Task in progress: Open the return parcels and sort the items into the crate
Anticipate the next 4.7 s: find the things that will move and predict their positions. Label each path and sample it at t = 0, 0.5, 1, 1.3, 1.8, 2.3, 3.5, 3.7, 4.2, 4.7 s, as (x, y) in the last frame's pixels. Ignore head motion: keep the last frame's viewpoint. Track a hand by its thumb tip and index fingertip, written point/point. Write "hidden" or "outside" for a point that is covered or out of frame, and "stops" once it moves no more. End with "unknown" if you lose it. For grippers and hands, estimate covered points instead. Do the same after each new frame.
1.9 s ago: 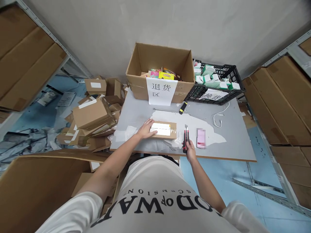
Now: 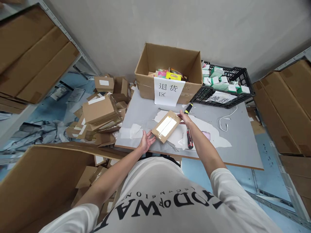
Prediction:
left hand: (143, 131)/(151, 130) (146, 131)/(153, 134) (148, 125)/(155, 128) (149, 118)/(160, 125) (150, 123)/(160, 124) (156, 133)/(161, 131) (160, 129)/(158, 118) (160, 129)/(157, 118) (164, 136)/(161, 119) (164, 135)/(161, 119)

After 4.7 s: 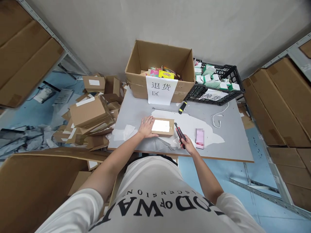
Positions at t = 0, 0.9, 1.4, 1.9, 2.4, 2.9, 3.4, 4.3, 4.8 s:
red and black utility knife: (180, 134) (182, 137) (181, 142) (187, 133) (183, 133) (177, 134) stops
left hand: (158, 136)/(155, 119) (158, 137)/(155, 120) (158, 137)/(155, 120) (158, 135)/(155, 120) (157, 142)/(158, 130) (157, 144)/(158, 131) (157, 147)/(158, 132) (155, 145)/(157, 131) (144, 135)/(148, 121)
right hand: (181, 138)/(180, 136) (182, 140)/(180, 139) (182, 145)/(180, 145) (187, 139)/(188, 134) (181, 140)/(184, 135) (161, 127)/(160, 118) (160, 120)/(160, 120) (165, 113)/(164, 110) (162, 134)/(161, 125)

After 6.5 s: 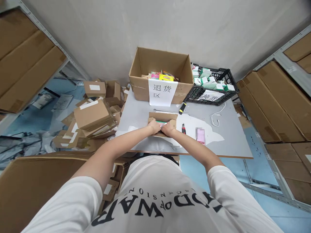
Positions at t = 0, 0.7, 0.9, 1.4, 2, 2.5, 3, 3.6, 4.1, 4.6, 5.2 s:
small cardboard parcel box: (162, 125) (162, 127) (162, 127) (162, 127) (162, 126) (162, 126) (162, 126) (164, 127) (168, 129) (168, 126) (161, 112)
crumpled white paper: (163, 125) (163, 125) (163, 125) (166, 124) (160, 119) (128, 120) (134, 129) (135, 123) stops
green and white product carton: (160, 123) (160, 123) (160, 123) (160, 123) (160, 123) (160, 123) (165, 123) (167, 126) (172, 128) (161, 123) (174, 108)
left hand: (157, 132)/(157, 132) (155, 138)/(147, 122) (155, 141)/(146, 122) (154, 133)/(146, 119) (158, 125)/(161, 116) (128, 125)/(128, 118) (134, 134)/(130, 126) (153, 137)/(153, 127) (152, 133)/(153, 134) (153, 131)/(154, 132) (147, 119)/(149, 122)
right hand: (164, 130)/(164, 131) (167, 138)/(176, 124) (168, 139)/(177, 123) (170, 131)/(170, 123) (160, 128)/(156, 121) (160, 123)/(157, 120) (153, 125)/(149, 123) (153, 126)/(152, 123) (156, 129)/(155, 127) (162, 127)/(158, 122) (178, 116)/(177, 105)

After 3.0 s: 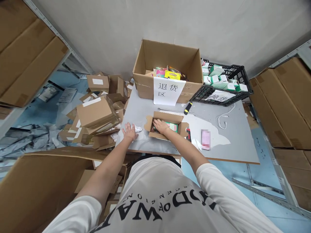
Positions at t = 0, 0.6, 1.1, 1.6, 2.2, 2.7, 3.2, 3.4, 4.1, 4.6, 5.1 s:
small cardboard parcel box: (167, 127) (169, 129) (173, 131) (172, 129) (166, 113) stops
green and white product carton: (170, 127) (172, 129) (176, 132) (165, 127) (182, 118) (178, 139) (174, 138) stops
left hand: (137, 134)/(133, 125) (156, 140)/(157, 129) (156, 135)/(157, 136) (157, 133)/(157, 134) (151, 120)/(153, 123) (152, 121)/(155, 120) (163, 134)/(166, 132) (171, 137)/(173, 135) (172, 140)/(172, 135) (172, 147)/(174, 131) (172, 149)/(172, 125)
right hand: (157, 126)/(153, 124) (156, 126)/(155, 124) (160, 130)/(159, 128) (166, 129)/(163, 123) (186, 124)/(185, 110) (179, 142)/(178, 132) (176, 141)/(173, 130) (179, 143)/(174, 131) (177, 141)/(174, 137) (176, 142)/(177, 128) (177, 137)/(173, 135)

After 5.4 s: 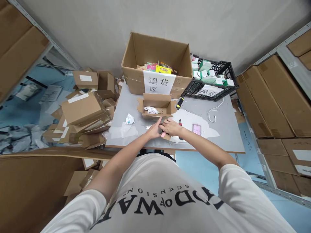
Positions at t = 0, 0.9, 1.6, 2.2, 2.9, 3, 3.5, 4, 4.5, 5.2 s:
green and white product carton: (164, 132) hidden hidden (165, 124) (165, 124) (165, 124) (165, 124) (165, 124) (165, 124) (163, 130)
pink water bottle: (168, 126) (179, 114) (172, 123) (175, 126) (173, 123) (173, 123) (173, 126) (173, 124) (177, 123) (174, 122)
right hand: (166, 130)/(162, 128) (196, 92)/(192, 90) (185, 108)/(178, 104) (185, 112)/(181, 107) (186, 111)/(199, 101) (185, 112)/(202, 104) (189, 113)/(186, 108) (188, 113)/(186, 109) (192, 113)/(194, 108) (182, 122)/(185, 115)

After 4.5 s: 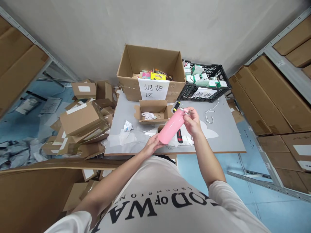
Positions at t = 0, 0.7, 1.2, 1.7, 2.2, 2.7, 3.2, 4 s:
pink water bottle: (172, 126) (169, 125) (165, 129) (163, 129) stops
left hand: (159, 138)/(163, 135) (162, 138)/(158, 126) (165, 141)/(161, 125) (164, 140)/(160, 125) (162, 139)/(162, 126) (159, 138)/(161, 128) (161, 138)/(161, 128) (160, 142)/(161, 126)
right hand: (185, 116)/(187, 111) (177, 126)/(179, 118) (171, 131)/(171, 120) (168, 132)/(166, 125) (166, 134)/(162, 133) (163, 135)/(160, 135) (163, 137)/(160, 135) (169, 141)/(168, 125)

